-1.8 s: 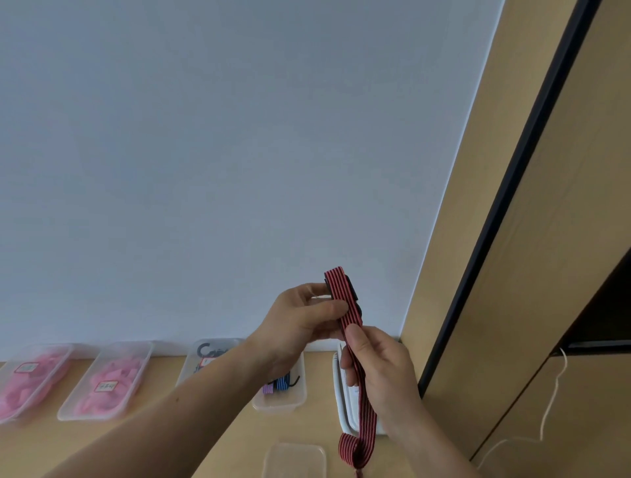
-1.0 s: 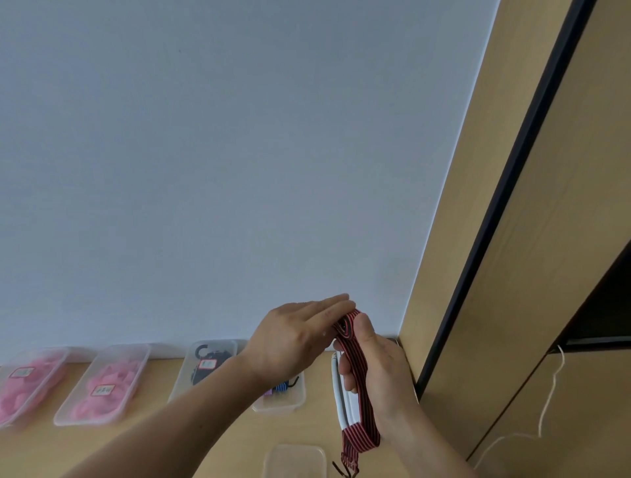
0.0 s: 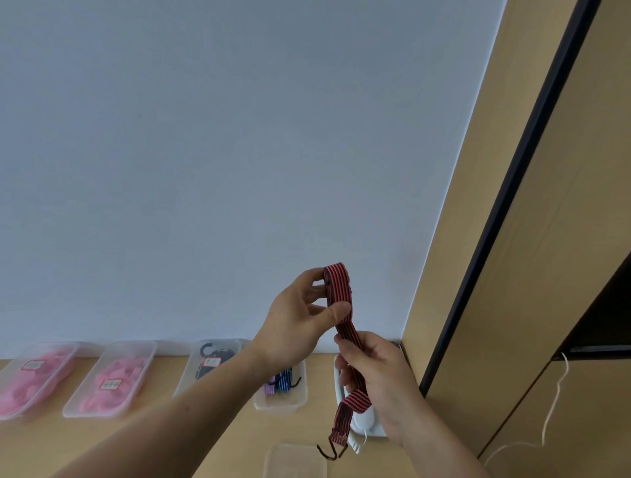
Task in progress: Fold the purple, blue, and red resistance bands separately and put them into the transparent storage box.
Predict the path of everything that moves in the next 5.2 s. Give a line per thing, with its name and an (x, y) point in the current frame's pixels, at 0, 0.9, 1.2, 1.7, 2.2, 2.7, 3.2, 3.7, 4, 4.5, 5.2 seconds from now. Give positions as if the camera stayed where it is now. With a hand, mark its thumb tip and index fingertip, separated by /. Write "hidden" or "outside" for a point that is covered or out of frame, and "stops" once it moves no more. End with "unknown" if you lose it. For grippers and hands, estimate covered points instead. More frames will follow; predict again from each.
red striped resistance band with hooks: (341, 310) (349, 332) (351, 348) (344, 322) (340, 307) (352, 339) (337, 318) (332, 309) (347, 332) (342, 320) (269, 350)
left hand: (346, 305)/(337, 274) (347, 329)/(346, 295) (339, 337)/(351, 304) (348, 309)/(352, 333) (345, 303)/(333, 277) (335, 336)/(350, 304) (335, 302)/(343, 328) (333, 318)/(330, 280) (336, 335)/(348, 305) (321, 312)/(329, 291) (266, 340)/(274, 349)
right hand: (339, 343)/(333, 345) (361, 312)/(330, 354) (356, 323)/(328, 356) (337, 334)/(333, 348) (346, 341)/(335, 350) (364, 311)/(333, 354) (339, 328)/(329, 340) (335, 348)/(328, 354) (353, 338)/(328, 347) (341, 321)/(331, 314) (275, 346)/(260, 329)

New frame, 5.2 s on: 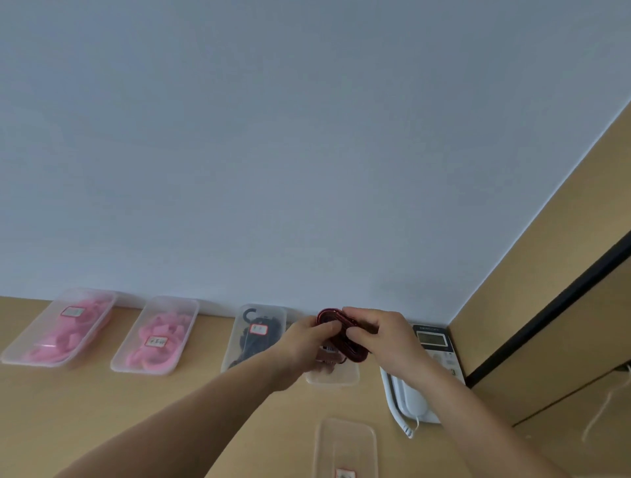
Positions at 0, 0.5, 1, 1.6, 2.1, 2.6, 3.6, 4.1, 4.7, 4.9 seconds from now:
red striped resistance band with hooks: (342, 334) (329, 363) (323, 371) (329, 369) (334, 367) (332, 372) stops
left hand: (340, 324)/(344, 332) (320, 378)/(314, 341) (324, 372)/(319, 348) (321, 369)/(316, 356) (324, 357)/(318, 351) (328, 354)/(318, 351) (322, 352)/(316, 348) (320, 351)/(316, 345) (318, 350)/(314, 348) (320, 354)/(313, 351)
right hand: (349, 331)/(336, 311) (333, 355)/(315, 352) (329, 370)/(321, 359) (338, 356)/(324, 353) (338, 350)/(337, 342) (339, 349)/(348, 353) (333, 337)/(335, 336) (335, 355)/(335, 354) (334, 355)/(334, 357) (335, 360)/(331, 354)

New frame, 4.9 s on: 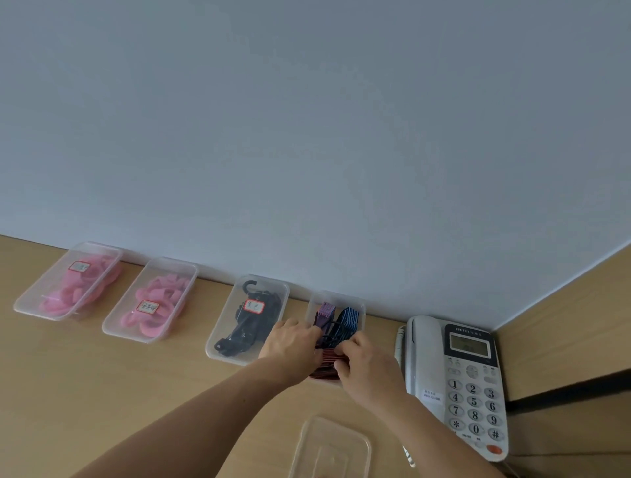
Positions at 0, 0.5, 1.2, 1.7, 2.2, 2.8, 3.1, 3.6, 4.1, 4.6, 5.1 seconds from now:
transparent box lid with label: (330, 456) (330, 456) (339, 475) (344, 466) (340, 346) (335, 343) (335, 347) stops
left hand: (318, 344)/(314, 337) (307, 343)/(317, 324) (272, 438)/(283, 426) (284, 421)/(285, 409) (299, 324)/(292, 341) (307, 316)/(306, 326) (304, 318)/(305, 324) (342, 322)/(335, 286) (357, 353)/(336, 318) (359, 352)/(343, 307) (357, 338)/(349, 300)
right hand: (334, 355)/(333, 346) (345, 377)/(344, 365) outside/(368, 475) (328, 460)/(358, 461) (330, 324)/(348, 324) (339, 316)/(358, 322) (349, 316)/(371, 320) (350, 319)/(360, 327) (356, 311)/(359, 320) (365, 304)/(362, 317) (358, 334)/(353, 344)

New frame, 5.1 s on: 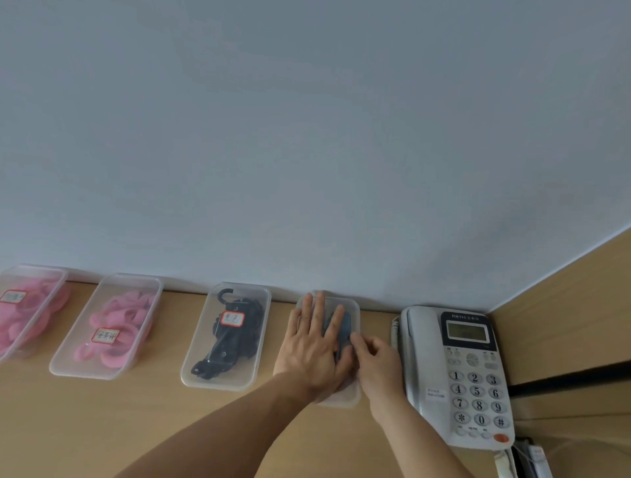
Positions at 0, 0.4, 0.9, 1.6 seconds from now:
left hand: (351, 341)/(338, 299) (344, 336)/(329, 296) (343, 334)/(322, 292) (335, 356)/(319, 314)
right hand: (352, 335)/(346, 347) (354, 352)/(347, 357) (348, 370)/(345, 357) (336, 380)/(331, 366)

